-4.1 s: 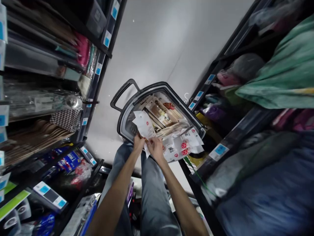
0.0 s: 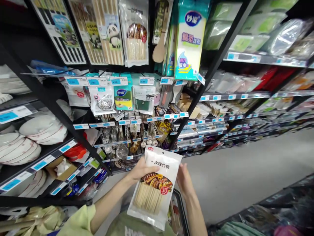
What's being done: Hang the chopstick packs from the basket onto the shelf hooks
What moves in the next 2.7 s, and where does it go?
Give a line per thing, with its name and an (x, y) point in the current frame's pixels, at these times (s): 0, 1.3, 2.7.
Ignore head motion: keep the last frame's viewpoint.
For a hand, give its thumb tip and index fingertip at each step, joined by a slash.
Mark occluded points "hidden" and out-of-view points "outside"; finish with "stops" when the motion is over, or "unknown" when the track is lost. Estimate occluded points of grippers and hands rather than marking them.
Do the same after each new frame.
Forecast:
white bag of disposable bamboo chopsticks: (155, 187) (158, 117) (134, 35)
left hand: (160, 170)/(162, 160) (155, 105)/(149, 111) outside
right hand: (177, 162)/(168, 160) (165, 102)/(164, 107) outside

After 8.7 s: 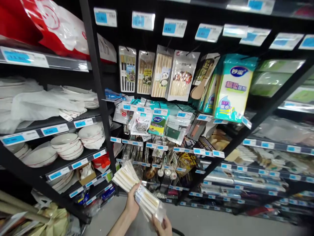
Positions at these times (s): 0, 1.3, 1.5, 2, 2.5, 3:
bunch of clear chopstick packs: (140, 193) (156, 200) (158, 203) (162, 214) (183, 228) outside
slim white chopstick pack: hidden hidden hidden (151, 191) (143, 200) (128, 200)
left hand: (138, 183)/(140, 181) (161, 204)/(160, 199) (160, 204)/(160, 198) (159, 203)/(157, 198) (145, 195)/(144, 194) (132, 194)/(132, 193)
right hand: (154, 216)/(155, 210) (149, 228)/(151, 215) (148, 234)/(154, 214) (157, 229)/(159, 221) (169, 235)/outside outside

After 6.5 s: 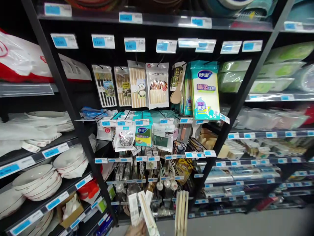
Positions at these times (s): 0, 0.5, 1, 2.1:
slim white chopstick pack: (133, 210) (133, 225) (128, 231) hidden
left hand: (143, 217)/(143, 230) (129, 234)/(137, 224) (134, 227)/outside (150, 234)/(150, 235)

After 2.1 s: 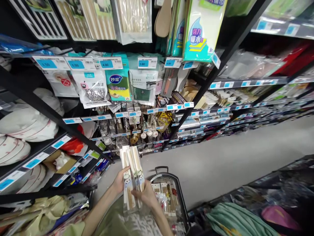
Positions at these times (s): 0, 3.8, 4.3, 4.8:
bunch of clear chopstick packs: (133, 178) hidden hidden (122, 173)

